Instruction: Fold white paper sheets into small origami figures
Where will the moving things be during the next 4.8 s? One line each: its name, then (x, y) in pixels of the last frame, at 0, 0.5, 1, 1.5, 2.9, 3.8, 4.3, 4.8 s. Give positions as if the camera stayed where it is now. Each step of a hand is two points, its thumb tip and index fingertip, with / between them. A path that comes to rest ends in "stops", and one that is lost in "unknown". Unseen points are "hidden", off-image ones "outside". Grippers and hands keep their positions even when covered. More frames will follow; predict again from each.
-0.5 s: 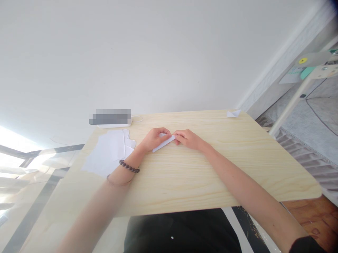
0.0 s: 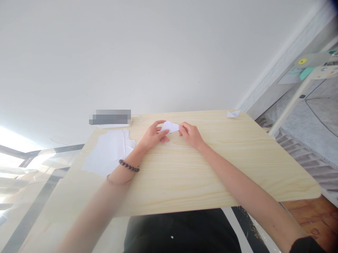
white folded origami paper: (170, 127) (171, 126) (171, 126) (170, 129) (168, 131) (167, 135) (169, 134) (170, 135)
left hand: (169, 131)/(168, 123) (167, 129)/(168, 130) (168, 128)/(168, 130) (168, 128)/(167, 128) (169, 133)/(169, 132) (167, 129)/(168, 131) (167, 129)/(167, 129) (171, 135)/(172, 128)
right hand: (180, 128)/(179, 133) (180, 126)/(178, 128) (180, 126)/(177, 128) (178, 128)/(176, 132) (176, 133)/(179, 139) (176, 133)/(180, 139) (177, 130)/(178, 136) (177, 130)/(184, 135)

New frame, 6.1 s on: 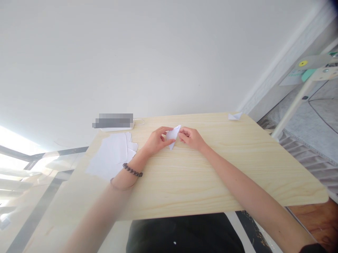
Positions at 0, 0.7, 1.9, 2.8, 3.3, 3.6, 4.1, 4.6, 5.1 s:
left hand: (174, 140)/(175, 131) (172, 138)/(174, 132) (173, 136)/(173, 135) (174, 131)/(175, 140) (171, 130)/(172, 137) (170, 130)/(172, 137) (170, 131)/(172, 130) stops

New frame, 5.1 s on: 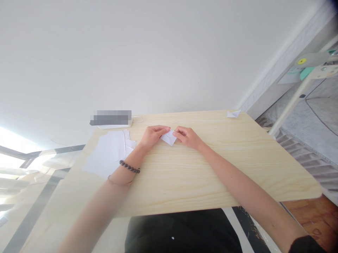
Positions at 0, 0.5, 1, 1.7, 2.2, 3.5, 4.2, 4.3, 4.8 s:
white folded origami paper: (169, 138) (169, 139) (169, 139) (171, 132) (171, 132) (169, 139) (170, 135) stops

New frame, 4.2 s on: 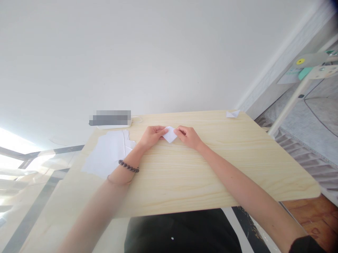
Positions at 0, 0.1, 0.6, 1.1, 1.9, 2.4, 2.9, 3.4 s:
left hand: (169, 129)/(171, 130) (169, 130)/(170, 130) (169, 136)/(171, 133) (171, 138)/(172, 131) (171, 138)/(171, 130) (169, 136)/(167, 132) (169, 136)/(166, 133) (169, 136)/(164, 131)
right hand: (176, 131)/(179, 137) (176, 132)/(179, 137) (175, 133)/(174, 132) (177, 132)/(173, 133) (177, 133)/(173, 132) (177, 133)/(176, 134) stops

